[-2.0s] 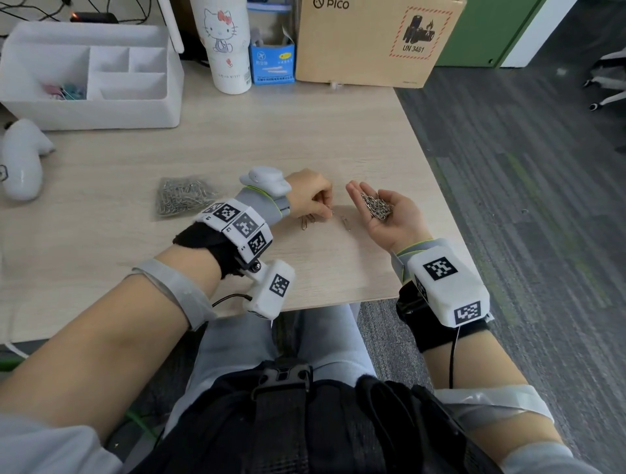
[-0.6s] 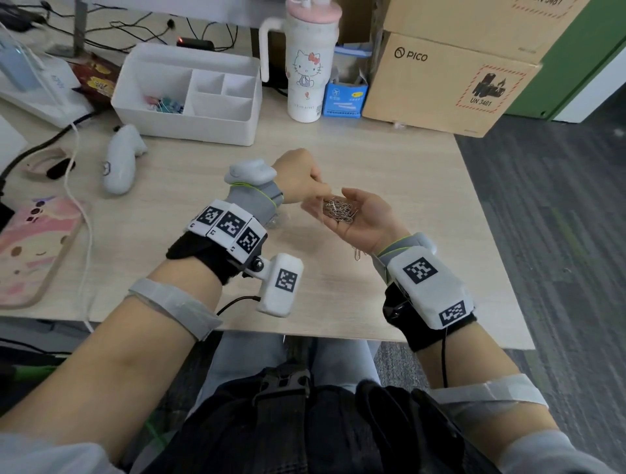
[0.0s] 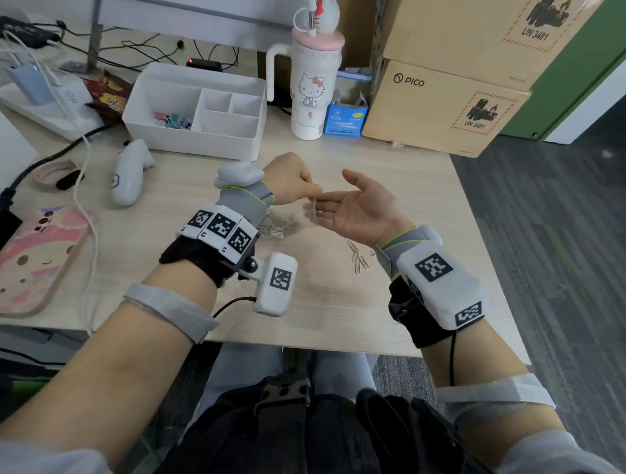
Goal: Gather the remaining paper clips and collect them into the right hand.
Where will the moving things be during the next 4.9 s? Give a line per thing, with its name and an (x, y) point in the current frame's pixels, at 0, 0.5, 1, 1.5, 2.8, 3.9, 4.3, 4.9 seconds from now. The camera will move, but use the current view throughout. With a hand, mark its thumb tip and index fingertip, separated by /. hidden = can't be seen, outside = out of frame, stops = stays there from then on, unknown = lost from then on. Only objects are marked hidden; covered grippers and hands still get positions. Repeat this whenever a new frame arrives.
clear plastic bag of paper clips: (284, 223) (281, 226) (254, 220) stops
small bunch of silver paper clips: (358, 257) (358, 257) (358, 257) (358, 257) (358, 257) (360, 261) (396, 253) (411, 256)
left hand: (316, 189)/(313, 199) (317, 193)/(315, 202) (373, 244)/(371, 232) (353, 255)/(356, 250) (352, 249)/(358, 249) (362, 250)/(359, 249) (387, 241)/(382, 239) (358, 274)/(366, 263)
right hand: (337, 174)/(306, 198) (358, 200)/(341, 203) (397, 260)/(398, 250) (390, 273)/(392, 271) (382, 249)/(380, 250) (410, 236)/(394, 234) (401, 240)/(379, 242) (411, 243)/(395, 236)

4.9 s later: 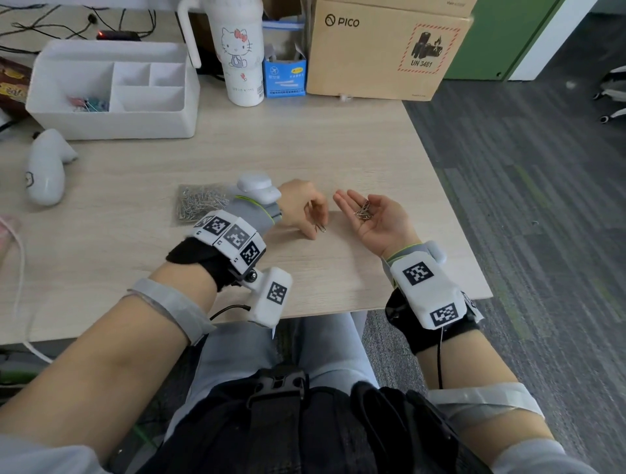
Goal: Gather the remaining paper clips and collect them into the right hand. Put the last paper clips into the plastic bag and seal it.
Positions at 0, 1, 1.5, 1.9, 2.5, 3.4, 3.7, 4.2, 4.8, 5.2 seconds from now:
clear plastic bag of paper clips: (202, 201) (202, 201) (254, 202) (257, 206) (239, 195) (273, 159) (272, 158) (273, 161) stops
small bunch of silver paper clips: (365, 210) (345, 208) (327, 197) (303, 193) hidden hidden hidden hidden hidden hidden
left hand: (315, 238)/(322, 225) (336, 196)/(331, 195) (291, 167)/(270, 172) (281, 181)/(269, 189) (259, 152)/(257, 164) (246, 108)/(254, 113) (253, 105)/(249, 109) (244, 117)/(242, 111) (241, 115)/(241, 116) (248, 117)/(248, 119)
right hand: (363, 197)/(345, 192) (345, 192)/(325, 194) (322, 183)/(300, 182) (302, 172)/(277, 186) (284, 142)/(258, 156) (288, 112)/(282, 115) (304, 111)/(296, 106) (291, 123)/(294, 122) (287, 123)/(291, 119) (280, 121)/(283, 118)

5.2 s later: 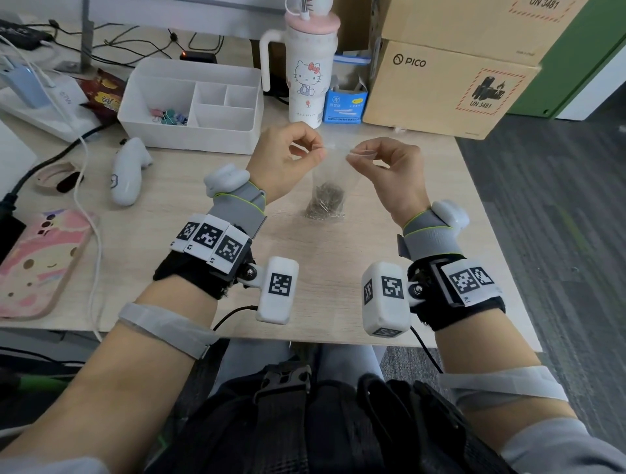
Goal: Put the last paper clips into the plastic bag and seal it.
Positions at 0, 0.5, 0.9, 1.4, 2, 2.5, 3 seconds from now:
clear plastic bag of paper clips: (329, 190) (327, 192) (328, 193) (331, 210) (327, 223) (322, 218) (330, 203)
left hand: (322, 149)/(319, 150) (337, 151)/(336, 152) (337, 155)/(331, 151) (326, 193)/(314, 187) (314, 203)/(311, 202) (315, 239)/(321, 211) (328, 215)/(318, 209)
right hand: (350, 155)/(354, 153) (342, 158)/(348, 156) (351, 163)/(360, 163) (346, 190)/(358, 199) (335, 207)/(346, 211) (330, 205)/(339, 210) (325, 222)/(328, 212)

